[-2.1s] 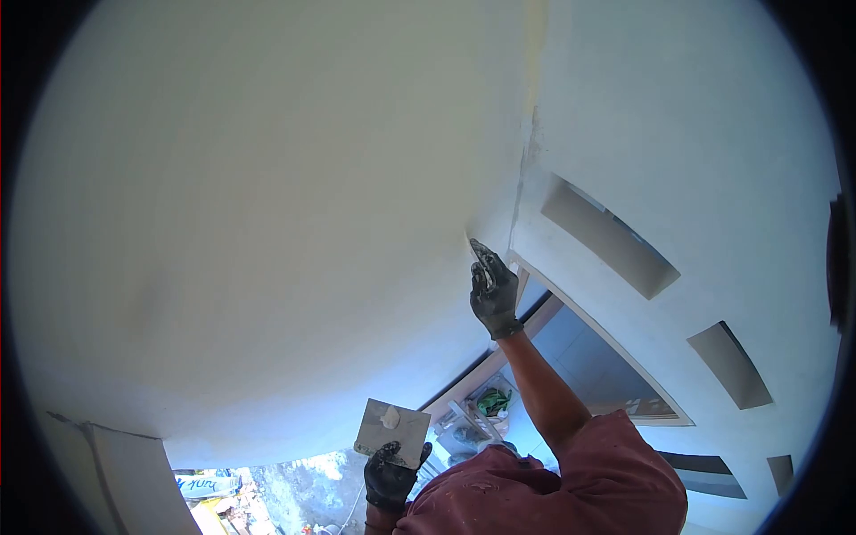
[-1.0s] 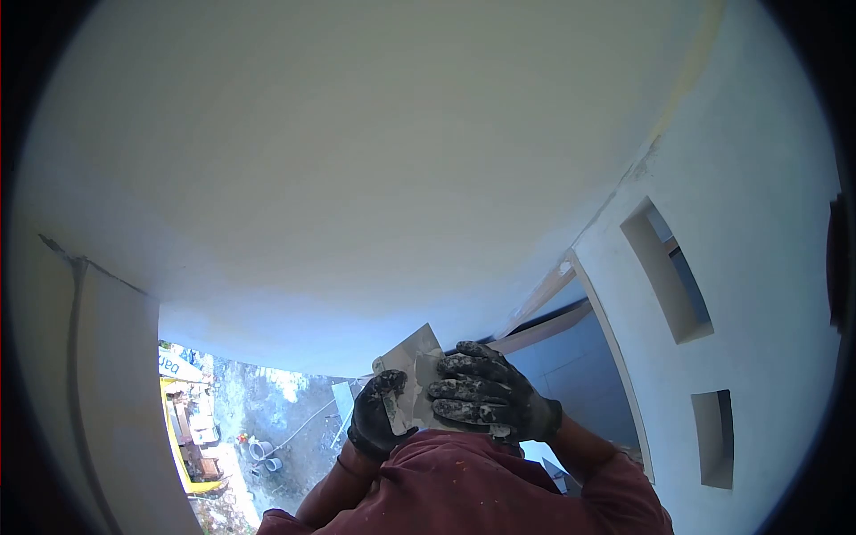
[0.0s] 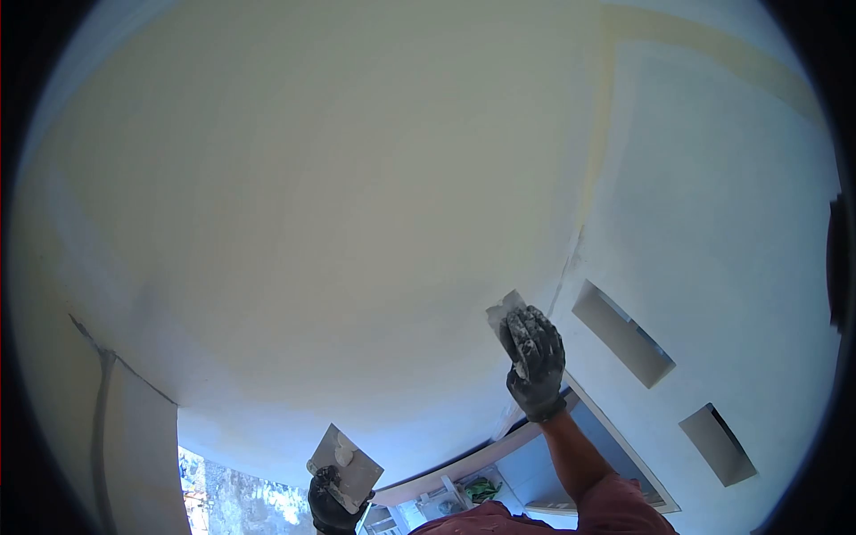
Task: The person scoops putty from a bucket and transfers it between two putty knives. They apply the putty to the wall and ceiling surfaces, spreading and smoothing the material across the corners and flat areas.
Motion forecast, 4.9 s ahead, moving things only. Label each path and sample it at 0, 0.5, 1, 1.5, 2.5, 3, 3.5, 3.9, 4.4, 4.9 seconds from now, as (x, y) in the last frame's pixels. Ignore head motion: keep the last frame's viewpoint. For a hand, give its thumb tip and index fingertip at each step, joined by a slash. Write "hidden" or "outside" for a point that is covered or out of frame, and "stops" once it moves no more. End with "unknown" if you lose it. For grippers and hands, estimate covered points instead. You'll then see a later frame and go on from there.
wide steel putty blade: (345, 467) (360, 464) (363, 448) (364, 446) (363, 453) (366, 453) (361, 453) (363, 455) (372, 444) (378, 431)
smaller steel putty blade: (511, 321) (494, 144) (500, 128) (468, 232) (477, 141) (468, 278) (387, 99) (437, 203) (491, 427) (475, 418)
left hand: (366, 489)/(339, 469) (388, 488)/(352, 462) (388, 476)/(354, 450) (383, 472)/(359, 449) (387, 475)/(356, 452) (395, 475)/(361, 454) (388, 476)/(355, 451) (389, 476)/(357, 455) (391, 465)/(374, 442) (389, 463)/(386, 450)
right hand: (519, 353)/(510, 322) (497, 191)/(486, 138) (499, 173)/(486, 131) (463, 253)/(460, 230) (469, 165)/(458, 123) (457, 280)/(463, 265) (398, 106)/(404, 76) (437, 225)/(438, 191) (499, 424)/(495, 418) (494, 431)/(494, 417)

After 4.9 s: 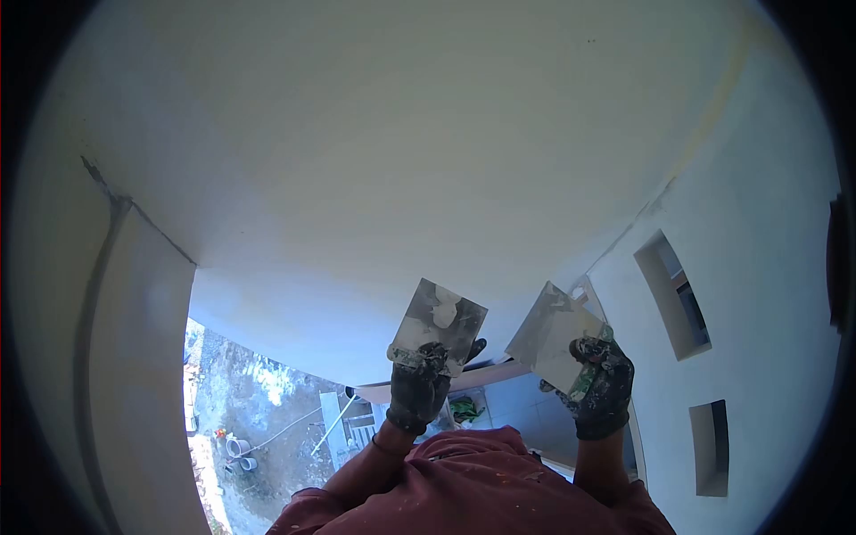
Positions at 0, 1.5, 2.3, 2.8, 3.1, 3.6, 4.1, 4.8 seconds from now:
wide steel putty blade: (439, 325) (358, 369) (361, 374) (366, 370) (375, 367) (384, 361) (378, 360) (371, 380)
smaller steel putty blade: (559, 337) (516, 338) (476, 277) (489, 270) (484, 256) (512, 231) (473, 283) (476, 325)
left hand: (441, 364)/(446, 351) (371, 389)/(367, 367) (377, 395)/(374, 387) (378, 392)/(374, 366) (376, 384)/(377, 356) (384, 378)/(388, 358) (396, 377)/(393, 366) (359, 387)/(374, 370)
right hand: (577, 358)/(577, 342) (527, 346)/(518, 335) (478, 294)/(484, 264) (487, 285)/(499, 258) (477, 278)/(488, 243) (503, 256)/(502, 229) (468, 302)/(468, 280) (477, 341)/(475, 319)

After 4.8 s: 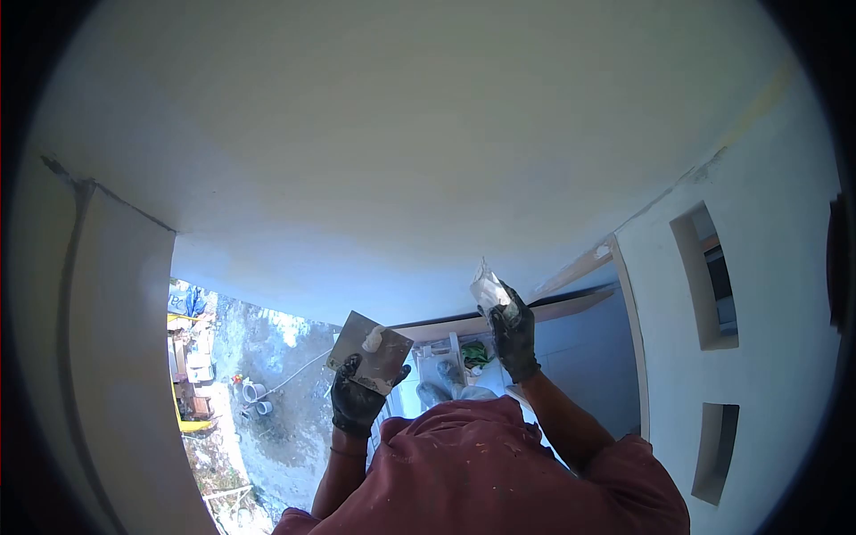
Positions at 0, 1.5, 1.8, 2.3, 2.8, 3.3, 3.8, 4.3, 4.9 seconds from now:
wide steel putty blade: (370, 352) (370, 360) (374, 356) (415, 343) (386, 355) (370, 379) (366, 378) (390, 379) (363, 391)
smaller steel putty blade: (491, 292) (536, 277) (543, 270) (538, 271) (466, 279) (466, 300) (446, 339) (429, 347) (401, 358)
left hand: (357, 361)/(375, 340) (392, 390)/(366, 368) (394, 386)/(375, 364) (428, 355)/(407, 345) (400, 372)/(386, 354) (388, 392)/(370, 376) (371, 396)/(368, 386) (396, 406)/(377, 383) (373, 407)/(363, 378)
right hand: (492, 310)/(491, 285) (537, 276)/(538, 276) (537, 269)/(544, 263) (541, 270)/(537, 263) (464, 277)/(468, 274) (459, 300)/(461, 299) (449, 353)/(442, 335) (435, 366)/(422, 349) (411, 387)/(402, 360)

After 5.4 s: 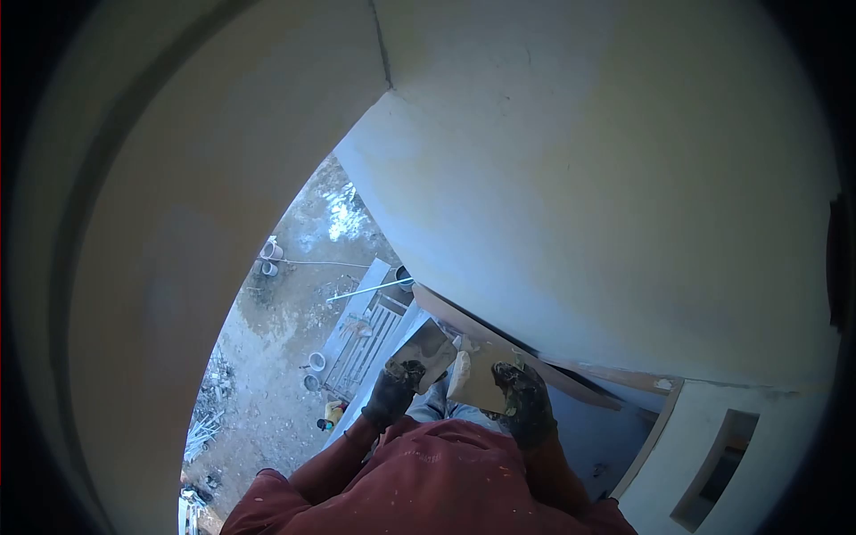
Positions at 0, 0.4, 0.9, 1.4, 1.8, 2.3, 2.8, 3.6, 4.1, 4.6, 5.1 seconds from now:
wide steel putty blade: (425, 353) (422, 379) (403, 357) (425, 370) (403, 377) (378, 387) (402, 366) (448, 288) (413, 331) (427, 338) (422, 340)
smaller steel putty blade: (480, 380) (497, 343) (490, 331) (499, 351) (451, 261) (396, 111) (458, 132) (494, 270) (527, 305) (409, 103) (499, 189)
left hand: (421, 377)/(427, 359) (415, 409)/(419, 372) (379, 369)/(405, 349) (410, 383)/(435, 366) (406, 395)/(413, 359) (382, 401)/(385, 398) (398, 383)/(403, 366) (436, 304)/(455, 270) (405, 351)/(422, 316) (431, 367)/(436, 342) (412, 360)/(428, 332)
right hand: (493, 392)/(497, 375) (520, 345)/(508, 339) (519, 355)/(502, 333) (527, 362)/(516, 352) (489, 285)/(436, 255) (431, 149)/(392, 123) (480, 172)/(448, 137) (519, 298)/(491, 265) (541, 328)/(521, 296) (424, 143)/(405, 112) (500, 230)/(483, 192)

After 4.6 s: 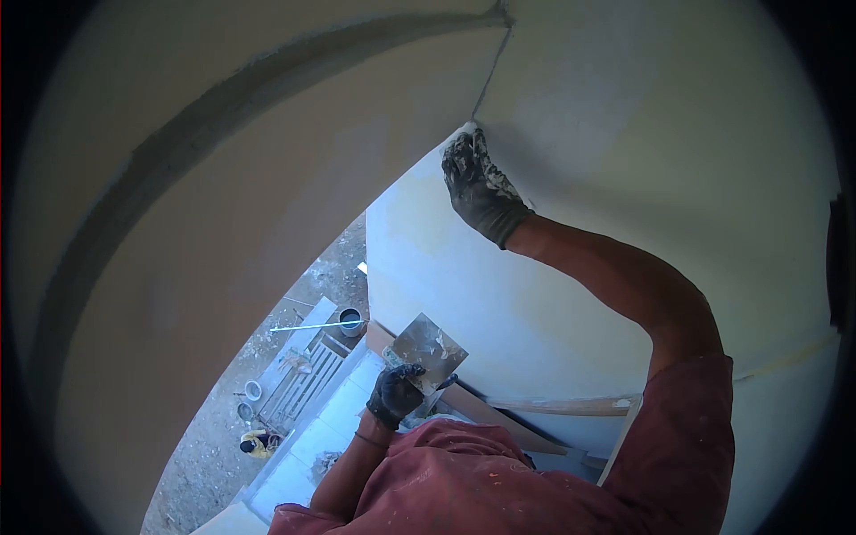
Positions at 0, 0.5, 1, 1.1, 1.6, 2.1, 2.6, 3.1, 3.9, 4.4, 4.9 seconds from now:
wide steel putty blade: (427, 352) (428, 351) (429, 352) (427, 351) (426, 351) (427, 352) (428, 354) (425, 350) (424, 350) (436, 357) (443, 306)
smaller steel putty blade: (461, 144) (522, 222) (493, 151) (485, 123) (504, 122) (546, 193) (500, 127) (520, 156) (563, 135) (537, 348) (535, 384)
left hand: (428, 379)/(435, 356) (418, 368)/(432, 344) (415, 364)/(433, 345) (414, 365)/(432, 343) (415, 370)/(429, 344) (416, 368)/(433, 343) (416, 366)/(430, 348) (412, 365)/(433, 352) (416, 382)/(435, 352) (427, 379)/(441, 358) (414, 344)/(463, 288)
right hand: (464, 179)/(457, 150) (517, 254)/(511, 223) (515, 197)/(491, 159) (510, 166)/(482, 137) (524, 161)/(502, 131) (553, 234)/(540, 198) (517, 163)/(495, 132) (542, 203)/(517, 165) (581, 175)/(562, 141) (559, 382)/(540, 337) (526, 401)/(530, 375)

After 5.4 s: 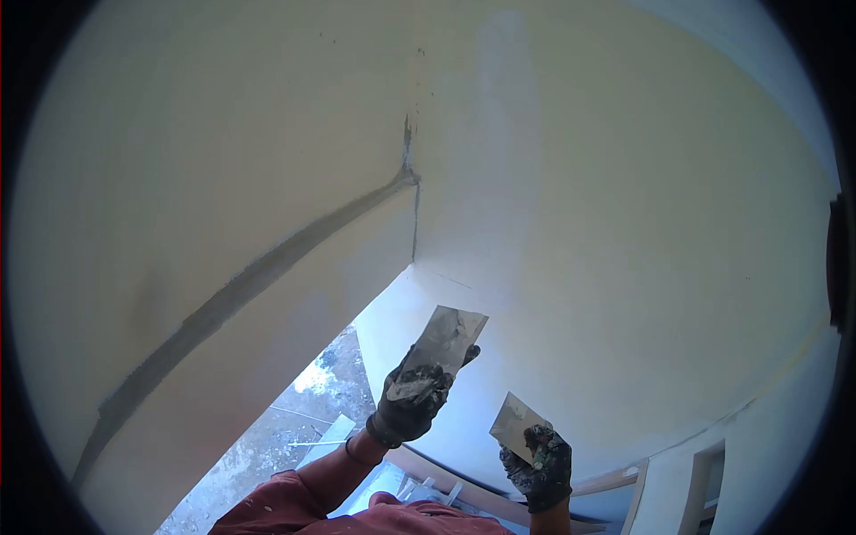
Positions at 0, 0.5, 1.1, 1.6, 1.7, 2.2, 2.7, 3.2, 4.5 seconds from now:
wide steel putty blade: (439, 352) (427, 435) (431, 446) (437, 441) (443, 441) (442, 443) (459, 450) (465, 456) (464, 459)
smaller steel putty blade: (520, 427) (546, 326) (470, 141) (432, 55) (432, 103) (462, 242) (570, 147) (467, 78) (531, 66)
left hand: (441, 395)/(450, 375) (421, 447)/(438, 419) (417, 462)/(433, 436) (431, 456)/(450, 426) (438, 456)/(458, 426) (435, 458)/(455, 430) (443, 465)/(467, 445) (448, 470)/(468, 450) (452, 473)/(475, 449)
right hand: (508, 448)/(519, 434) (546, 362)/(570, 326) (474, 162)/(459, 128) (444, 70)/(444, 58) (434, 118)/(432, 102) (464, 255)/(454, 225) (582, 173)/(558, 142) (485, 97)/(483, 80) (565, 92)/(540, 60)

